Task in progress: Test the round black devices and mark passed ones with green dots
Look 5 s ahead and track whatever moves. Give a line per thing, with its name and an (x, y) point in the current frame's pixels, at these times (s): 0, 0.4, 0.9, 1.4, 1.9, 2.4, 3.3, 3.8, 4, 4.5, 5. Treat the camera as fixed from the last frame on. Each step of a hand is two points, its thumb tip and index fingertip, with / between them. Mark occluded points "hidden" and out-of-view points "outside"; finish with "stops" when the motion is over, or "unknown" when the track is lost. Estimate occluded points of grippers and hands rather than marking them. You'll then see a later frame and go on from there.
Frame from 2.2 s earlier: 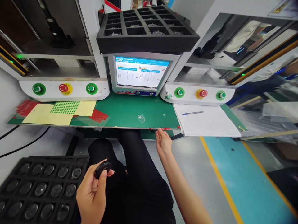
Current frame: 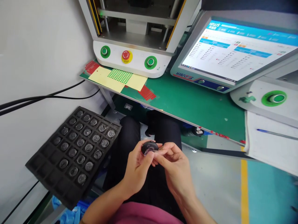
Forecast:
round black device: (149, 148) (143, 150) (50, 166) (54, 161) (52, 159) stops
clear protective film: (152, 152) (148, 152) (101, 155) (72, 157) (52, 158) stops
yellow sheet of green dot stickers: (128, 79) (128, 79) (128, 79) (128, 79) (128, 79) (128, 79) (125, 76) (146, 109) (166, 150) (157, 149) (133, 139)
left hand: (154, 150)/(157, 145) (143, 149)/(146, 151) (57, 157)/(56, 158) (58, 160)/(56, 158) (89, 142)/(79, 137) (99, 118)/(97, 112) (122, 90)/(125, 84) (127, 122)/(136, 109) (140, 165)/(153, 156) (155, 152)/(152, 163) (139, 155)/(141, 162)
right hand: (154, 152)/(163, 152) (169, 142)/(181, 142) (167, 143)/(170, 140) (165, 142)/(168, 141) (160, 138)/(168, 128) (160, 133)/(169, 125) (164, 133)/(173, 125) (172, 136)/(159, 133) (177, 139)/(159, 143) (171, 148)/(180, 139) (141, 155)/(135, 154)

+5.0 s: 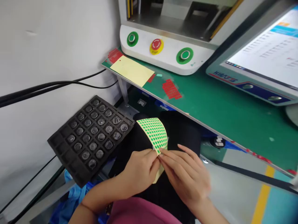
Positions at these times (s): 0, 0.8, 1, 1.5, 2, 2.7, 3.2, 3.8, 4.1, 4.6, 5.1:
yellow sheet of green dot stickers: (155, 140) (81, 141) (92, 153) (99, 150) (98, 152) (108, 154) (103, 149) (100, 151) (100, 150) (99, 153) (92, 150)
green dot sticker: (159, 151) (125, 130) (124, 133) stops
green dot sticker: hidden hidden hidden hidden (101, 152) (118, 125) (115, 126) stops
green dot sticker: hidden hidden hidden hidden hidden hidden hidden (106, 151) (106, 151) (111, 118) (105, 119)
left hand: (158, 158)/(160, 165) (84, 144)/(85, 143) (87, 151)/(89, 150) (99, 153)/(104, 153) (103, 154)/(106, 167) (108, 157)/(110, 163) (103, 153)/(108, 156) (104, 153)/(111, 159) (104, 153)/(110, 160) (96, 152)/(98, 148) (91, 149)/(98, 152)
right hand: (163, 159)/(157, 157) (125, 129)/(127, 132) (125, 132)/(124, 135) (117, 132)/(117, 133) (104, 152)/(102, 154) (118, 124)/(119, 126) (110, 132)/(110, 132) (105, 151)/(104, 154) (106, 152)/(103, 155) (107, 117)/(109, 119) (101, 119)/(103, 121)

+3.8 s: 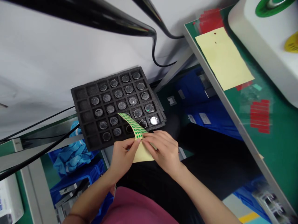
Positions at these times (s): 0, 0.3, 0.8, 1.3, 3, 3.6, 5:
yellow sheet of green dot stickers: (139, 137) (139, 135) (130, 135) (125, 128) (118, 111) (121, 119) (103, 106)
green dot sticker: (142, 138) (141, 137) (143, 98) stops
left hand: (140, 140)/(143, 149) (140, 140)/(141, 150) (126, 131)/(125, 126) (124, 125)/(126, 131) (111, 113)/(112, 115) (124, 120)/(123, 121) (100, 109)/(100, 109)
right hand: (145, 140)/(141, 142) (144, 140)/(140, 143) (142, 95)/(143, 99) (140, 95)/(139, 98) (137, 84)/(140, 84) (128, 120)/(125, 119) (130, 75)/(133, 74)

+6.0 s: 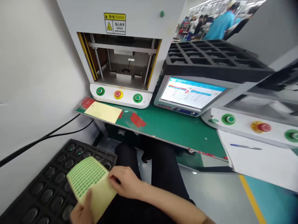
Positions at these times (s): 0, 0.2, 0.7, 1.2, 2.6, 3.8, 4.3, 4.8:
yellow sheet of green dot stickers: (93, 185) (114, 187) (116, 198) (112, 197) (75, 223) outside (72, 223) outside
green dot sticker: hidden hidden hidden hidden (75, 213) (91, 183) (83, 188) (83, 188)
right hand: (110, 179)/(108, 181) (119, 180)/(115, 180) (124, 191)/(120, 194) (118, 194)/(118, 196) (84, 210)/(80, 214) (93, 182)/(94, 186) (86, 193)/(85, 195) (83, 210)/(84, 213)

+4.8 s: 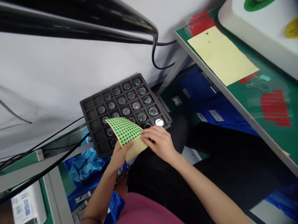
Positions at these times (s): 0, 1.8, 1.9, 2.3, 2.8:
yellow sheet of green dot stickers: (130, 137) (128, 137) (128, 136) (123, 134) (110, 119)
green dot sticker: (141, 134) (135, 107) (135, 107) (135, 107) hidden
green dot sticker: hidden (138, 129) (138, 130) (139, 133) (134, 110)
right hand: (142, 136)/(141, 139) (141, 132)/(137, 133) (141, 132)/(138, 133) (140, 133)/(139, 134) (135, 111)/(135, 113)

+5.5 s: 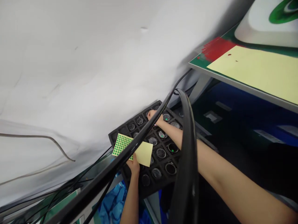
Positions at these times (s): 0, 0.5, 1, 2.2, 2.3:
yellow sheet of green dot stickers: (135, 150) (131, 150) (174, 189) (139, 178) (128, 175)
green dot sticker: hidden hidden (208, 191) (190, 171) (177, 169)
left hand: (132, 150)/(134, 153) (130, 149)/(131, 148) (176, 206)/(167, 186) (130, 179)/(129, 163) (123, 178)/(121, 164)
right hand: (145, 115)/(147, 114) (156, 139)/(156, 140) (214, 199)/(201, 191) (190, 173)/(187, 174) (179, 170)/(178, 173)

